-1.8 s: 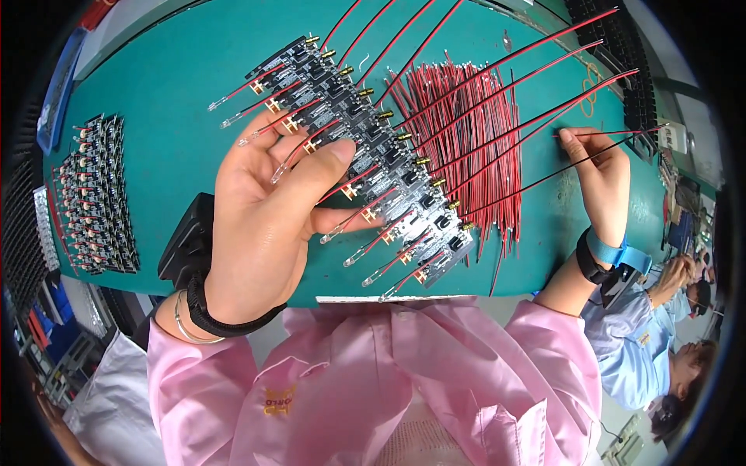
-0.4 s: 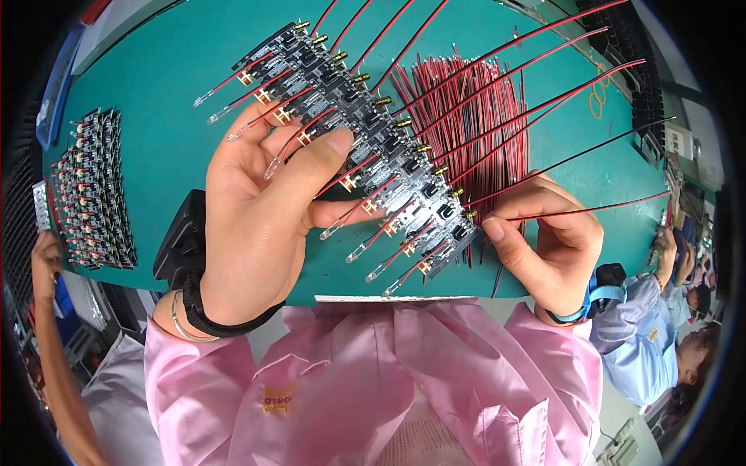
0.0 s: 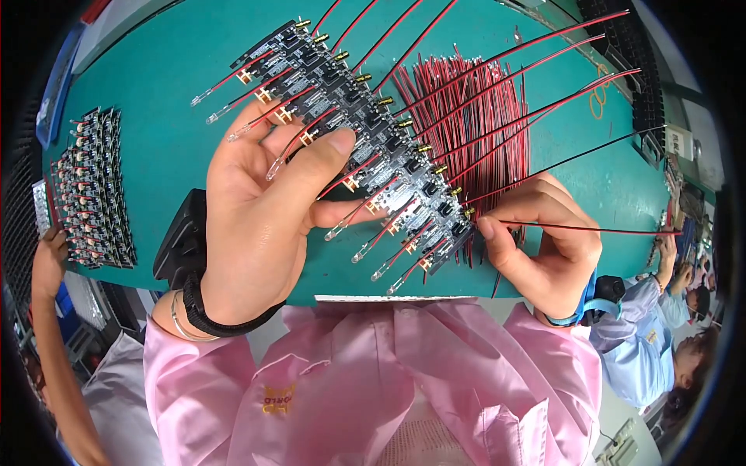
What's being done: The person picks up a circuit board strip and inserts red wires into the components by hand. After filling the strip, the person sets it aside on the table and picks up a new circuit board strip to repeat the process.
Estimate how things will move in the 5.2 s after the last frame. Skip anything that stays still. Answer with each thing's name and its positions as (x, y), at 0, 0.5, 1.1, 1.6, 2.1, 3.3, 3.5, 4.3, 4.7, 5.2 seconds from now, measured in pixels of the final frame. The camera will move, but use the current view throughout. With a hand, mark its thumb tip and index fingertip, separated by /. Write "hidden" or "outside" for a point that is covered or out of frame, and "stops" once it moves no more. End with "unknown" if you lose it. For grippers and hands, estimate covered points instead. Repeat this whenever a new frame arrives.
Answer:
circuit board strip with LEDs: (359, 144) (363, 146) (382, 143) (408, 151) (610, 202) (600, 185) (597, 182) (583, 166) (580, 176) (580, 176)
red and black wire: (580, 228) (576, 207) (596, 181) (626, 187) (642, 274) (630, 253) (628, 250) (614, 248) (606, 247) (606, 247)
left hand: (331, 127)/(333, 93) (339, 127)/(338, 91) (359, 120)/(362, 83) (375, 148)/(377, 108) (333, 191)/(363, 169) (322, 174)/(313, 179) (324, 170)/(315, 176) (312, 177)/(306, 184) (119, 230)/(97, 234) (130, 205)/(109, 210)
right hand: (489, 229)/(499, 220) (492, 229)/(497, 219) (510, 244)/(503, 226) (518, 247)/(513, 244) (599, 267)/(594, 264) (591, 248)/(583, 246) (588, 244)/(580, 245) (588, 231)/(581, 248) (595, 234)/(584, 229) (591, 233)/(582, 224)

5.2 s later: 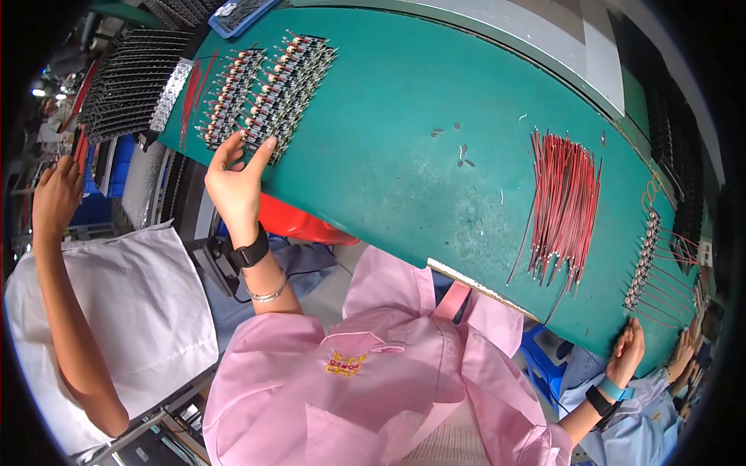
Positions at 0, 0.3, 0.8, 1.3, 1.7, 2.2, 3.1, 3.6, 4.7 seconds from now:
circuit board strip with LEDs: (277, 93) (277, 93) (280, 95) (269, 109) (444, 154) (500, 169) (486, 228) (494, 227) (489, 225)
red and black wire: hidden hidden hidden hidden hidden hidden hidden (575, 220) (643, 203)
left hand: (272, 142)/(242, 136) (268, 144)/(241, 140) (271, 152)/(239, 148) (275, 174)/(235, 176) (419, 255)/(357, 218) (465, 267)/(416, 217) (490, 220)/(497, 199) (499, 225)/(503, 205) (487, 225)/(495, 204)
right hand: (639, 323)/(632, 316) (639, 322)/(632, 317) (644, 329)/(636, 324) (413, 292)/(406, 280) (423, 250)/(418, 237) (464, 255)/(472, 248) (491, 334)/(494, 326) (593, 167)/(597, 173) (668, 176)/(671, 165)

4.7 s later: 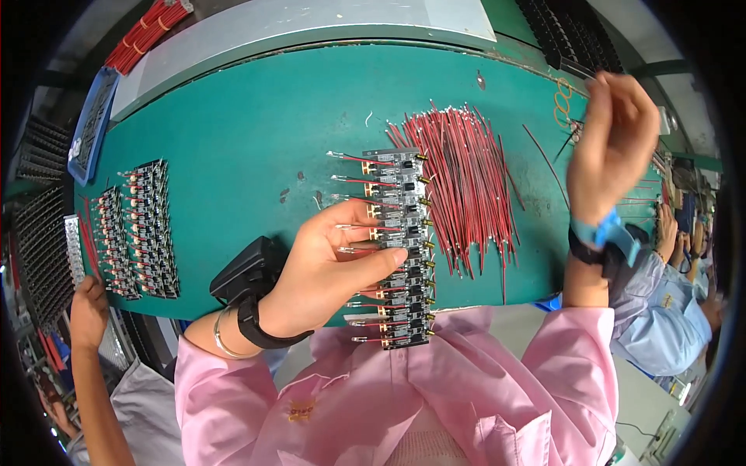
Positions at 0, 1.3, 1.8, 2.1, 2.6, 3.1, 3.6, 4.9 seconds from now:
circuit board strip with LEDs: (402, 248) (410, 257) stops
red and black wire: (571, 137) (522, 172) (526, 176) (534, 187) (536, 185) (529, 180) (534, 197) (528, 216)
left hand: (398, 257)/(398, 227) (407, 275)/(404, 243) (410, 276)/(407, 241) (409, 278)/(407, 243) (410, 283)/(402, 246) (408, 282)/(401, 246) (410, 282)/(406, 243) (408, 282)/(404, 240)
right hand: (593, 93)/(591, 78) (463, 194)/(473, 178) (457, 193)/(475, 176) (456, 197)/(474, 183) (464, 201)/(479, 179) (464, 199)/(483, 184) (459, 200)/(480, 192) (458, 197)/(481, 200)

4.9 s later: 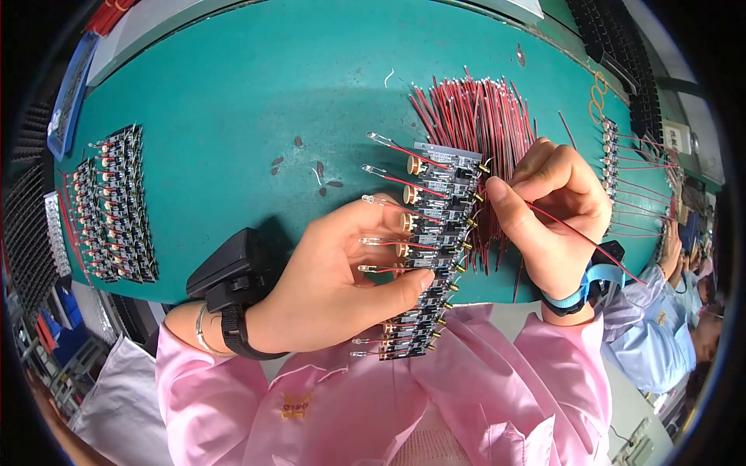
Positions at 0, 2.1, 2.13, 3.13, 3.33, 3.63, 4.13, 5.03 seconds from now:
circuit board strip with LEDs: (434, 253) (428, 252) (428, 253) (415, 235) (416, 236) (416, 235) (417, 239) (422, 244)
red and black wire: (571, 228) (562, 217) (562, 213) (547, 141) (547, 142) (550, 138) (553, 142) (559, 161)
red and black wire: hidden hidden hidden (539, 196) (553, 191) (593, 205) (554, 186) (559, 189)
left hand: (425, 283)/(423, 232) (422, 279)/(426, 225) (422, 279)/(426, 225) (413, 252)/(406, 206) (412, 251)/(406, 206) (413, 250)/(406, 206) (416, 255)/(407, 211) (421, 263)/(414, 216)
right hand: (494, 191)/(522, 200) (481, 194)/(509, 193) (481, 192)/(510, 190) (541, 145)/(540, 144) (555, 139)/(553, 128) (611, 155)/(601, 128) (559, 169)/(544, 155) (481, 196)/(498, 176)

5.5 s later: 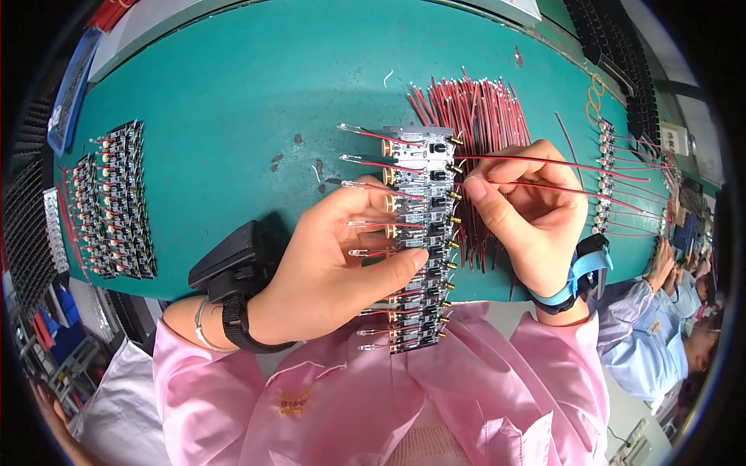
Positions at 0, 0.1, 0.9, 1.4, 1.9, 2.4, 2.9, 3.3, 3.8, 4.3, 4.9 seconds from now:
red and black wire: (556, 161) (556, 161) (557, 164) (551, 147) (551, 151) (550, 153) (552, 143) (549, 139) (552, 143) (547, 138) (549, 137)
red and black wire: (565, 190) (565, 191) (558, 221) (554, 220) (554, 211) (554, 211) (556, 198) (610, 202) (611, 210) (525, 266) (521, 269)
right hand: (478, 192)/(497, 172) (477, 193)/(501, 178) (463, 198)/(494, 185) (464, 197)/(496, 191) (470, 194)/(485, 191) (469, 195)/(479, 197) (496, 195)/(499, 189) (568, 188)/(568, 175) (571, 195)/(565, 185) (463, 259)/(460, 233) (451, 270)/(469, 255)

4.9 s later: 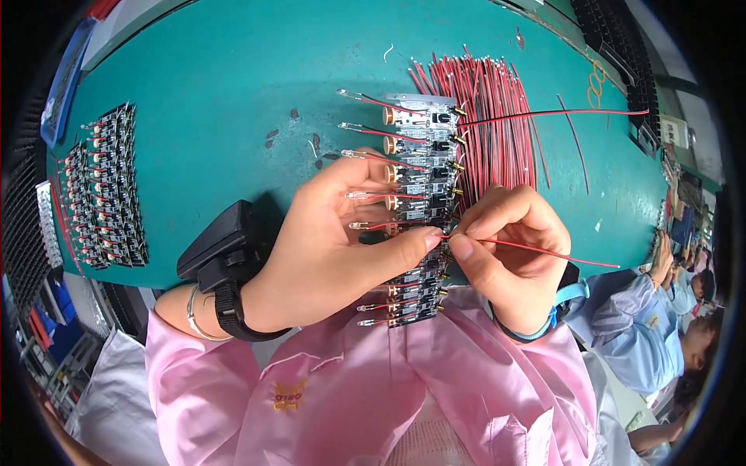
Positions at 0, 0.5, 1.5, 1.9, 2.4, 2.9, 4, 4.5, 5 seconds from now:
circuit board strip with LEDs: (422, 212) (422, 212) (421, 213) (422, 213) (430, 222) stops
red and black wire: (559, 112) (561, 114) (557, 115) (559, 116) (570, 138) (571, 141) (565, 148) (565, 148) (557, 146)
red and black wire: (534, 249) (534, 248) (618, 198) (618, 197) (574, 198) (574, 196) (580, 204) (583, 204) (573, 226)
left hand: (427, 240)/(418, 176) (435, 241)/(418, 181) (426, 234)/(414, 182) (427, 233)/(415, 182) (428, 238)/(415, 195) (430, 240)/(421, 196) (429, 244)/(429, 199) stops
right hand: (459, 251)/(478, 234) (454, 250)/(474, 234) (579, 184)/(578, 178) (574, 183)/(573, 182) (485, 178)/(494, 176) stops

